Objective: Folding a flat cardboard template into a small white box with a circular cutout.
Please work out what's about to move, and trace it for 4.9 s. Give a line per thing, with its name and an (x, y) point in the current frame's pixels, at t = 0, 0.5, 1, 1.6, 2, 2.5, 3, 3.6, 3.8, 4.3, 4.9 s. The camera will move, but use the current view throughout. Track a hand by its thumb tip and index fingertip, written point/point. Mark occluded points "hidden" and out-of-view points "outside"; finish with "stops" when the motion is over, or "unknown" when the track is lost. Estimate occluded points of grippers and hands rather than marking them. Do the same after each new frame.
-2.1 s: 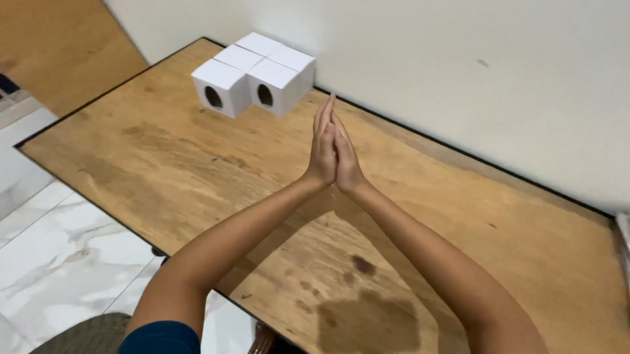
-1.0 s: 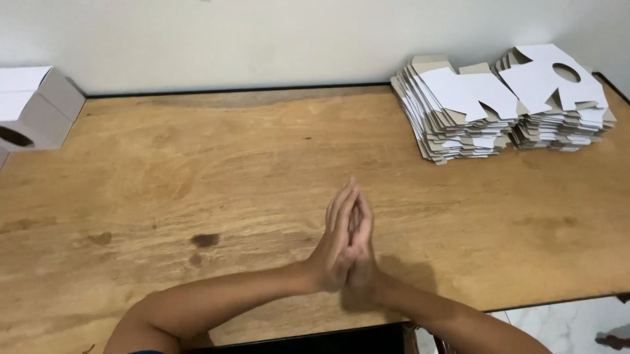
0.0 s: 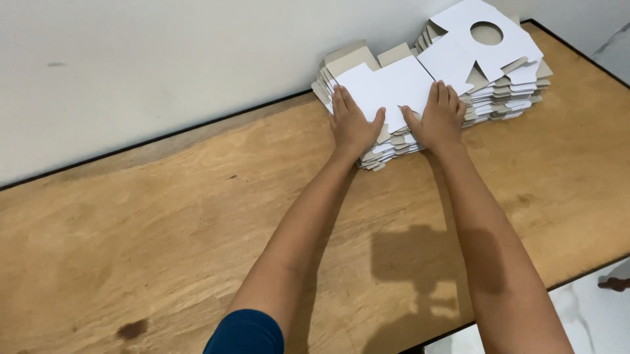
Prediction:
white cardboard box template with circular cutout: (386, 90) (391, 74) (259, 132) (152, 265) (196, 266) (192, 263) (207, 247) (205, 247) (221, 245) (199, 247) (212, 260)
left hand: (382, 105)/(343, 88) (367, 83)/(339, 80) (257, 139)/(206, 101) (206, 303)/(151, 285) (195, 304)/(179, 288) (185, 292)/(179, 304) (174, 283)/(172, 295) (178, 286)/(177, 296) (181, 288)/(180, 292) (181, 289)/(177, 289) (184, 281)/(178, 281)
right hand: (405, 107)/(434, 85) (397, 98)/(438, 57) (300, 168)/(321, 122) (176, 336)/(195, 223) (212, 316)/(230, 233) (198, 314)/(196, 299) (209, 284)/(212, 290) (210, 285)/(209, 286) (236, 273)/(245, 274) (203, 283)/(188, 288) (213, 269)/(219, 272)

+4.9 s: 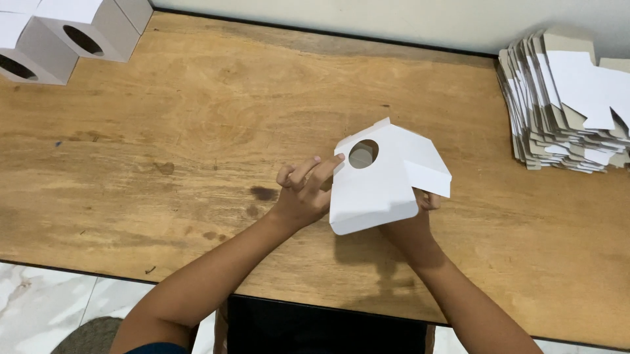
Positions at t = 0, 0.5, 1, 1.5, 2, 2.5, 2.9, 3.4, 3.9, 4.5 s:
white cardboard box template with circular cutout: (384, 175) (383, 175) (377, 172) (364, 149) (367, 145) (363, 146) (365, 147) (385, 142) (374, 143) (356, 147)
left hand: (346, 181)/(340, 178) (346, 181)/(340, 180) (350, 185)/(338, 176) (345, 186)/(337, 185) (339, 180)/(333, 157) (343, 180)/(322, 157) (350, 195)/(321, 169) (361, 186)/(379, 195) (351, 187)/(360, 171) (338, 180)/(339, 185)
right hand: (382, 183)/(381, 189) (379, 179)/(385, 180) (381, 186)/(386, 185) (375, 193)/(376, 191) (371, 187)/(365, 181) (362, 184)/(365, 172) (364, 198)/(371, 182) (388, 186)/(371, 183) (373, 189)/(363, 184) (372, 192)/(356, 188)

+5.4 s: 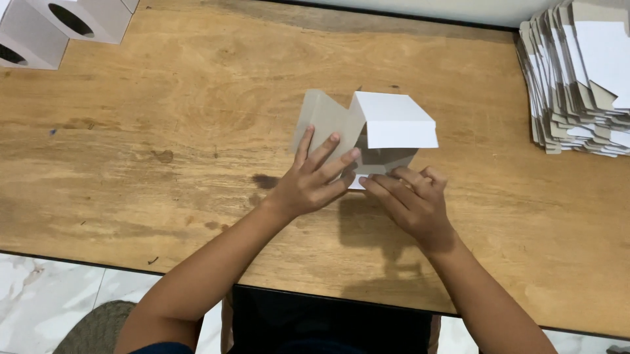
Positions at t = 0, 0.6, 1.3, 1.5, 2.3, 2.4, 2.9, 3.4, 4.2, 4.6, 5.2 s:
white cardboard box template with circular cutout: (379, 136) (382, 139) (374, 134) (369, 133) (387, 138) (390, 144) (381, 135) (406, 113) (396, 143) (392, 129) (395, 134)
left hand: (358, 176)/(355, 175) (357, 184)/(358, 178) (363, 186)/(360, 178) (362, 185)/(361, 177) (349, 175)/(349, 185) (343, 167)/(348, 180) (338, 167)/(338, 170) (362, 204)/(373, 210) (348, 190)/(353, 173) (357, 180)/(357, 162) (359, 172)/(367, 154)
right hand: (373, 183)/(363, 180) (372, 190)/(362, 182) (372, 184)/(366, 179) (371, 182)/(365, 175) (361, 205)/(375, 190) (376, 190)/(394, 178) (420, 161)/(409, 147) (400, 185)/(419, 147) (386, 185)/(399, 175) (384, 176)/(379, 170) (380, 175)/(372, 159)

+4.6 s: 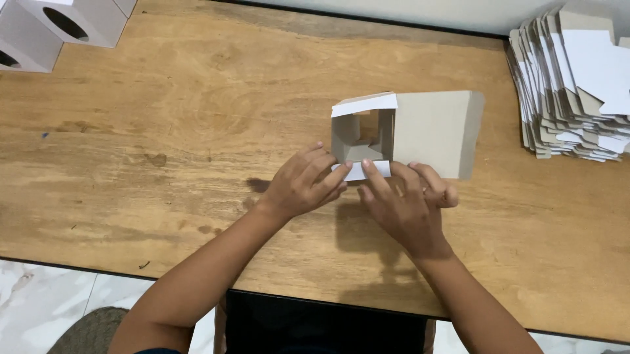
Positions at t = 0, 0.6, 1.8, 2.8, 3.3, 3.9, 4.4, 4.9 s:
white cardboard box template with circular cutout: (384, 134) (387, 138) (382, 143) (393, 161) (392, 174) (388, 179) (376, 180) (375, 182)
left hand: (350, 184)/(350, 166) (352, 176)/(359, 158) (342, 177)/(344, 183) (340, 200)/(348, 200) (349, 214)/(356, 217) (353, 218)/(356, 220) (352, 219)/(355, 223) (356, 218)/(366, 218)
right hand: (376, 180)/(371, 174) (372, 179)/(365, 163) (377, 183)/(363, 179) (383, 200)/(367, 200) (373, 213)/(365, 216) (367, 218)/(361, 218) (362, 224)/(361, 201) (366, 227)/(370, 206)

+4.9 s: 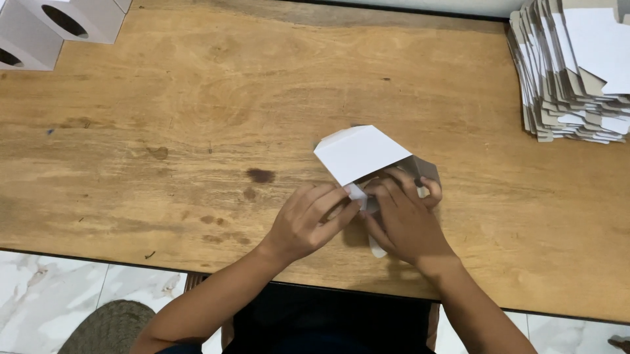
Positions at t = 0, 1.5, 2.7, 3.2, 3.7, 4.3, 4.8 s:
white cardboard box template with circular cutout: (372, 169) (338, 162) (344, 157) (340, 158) (339, 156) (345, 163) (359, 160)
left hand: (353, 204)/(363, 203) (298, 173)/(315, 168) (342, 199)/(347, 189) (344, 201)/(346, 204) (347, 204)/(349, 202) (314, 180)/(299, 149) (325, 188)/(321, 163)
right hand: (365, 214)/(368, 193) (372, 233)/(352, 185) (374, 204)/(378, 186) (370, 208)/(367, 200) (368, 210)/(365, 202) (381, 203)/(395, 176) (382, 186)/(397, 147)

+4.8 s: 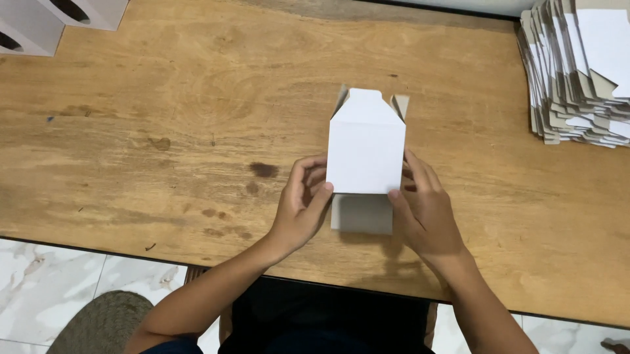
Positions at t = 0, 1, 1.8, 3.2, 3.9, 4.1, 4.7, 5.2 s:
white cardboard box template with circular cutout: (366, 157) (381, 199) (376, 166) (368, 159) (369, 166) (374, 166) (371, 167) (379, 161)
left hand: (331, 185)/(327, 159) (374, 246)/(370, 222) (356, 205)/(332, 185) (348, 191)/(354, 182) (354, 210)/(357, 211) (361, 213)/(363, 215) (357, 218)/(367, 220) (356, 219)/(365, 220)
right hand: (390, 184)/(405, 145) (367, 260)/(427, 218) (392, 204)/(382, 191) (373, 200)/(375, 192) (373, 206)/(375, 210) (372, 205)/(369, 210) (377, 206)/(367, 202) (382, 201)/(369, 186)

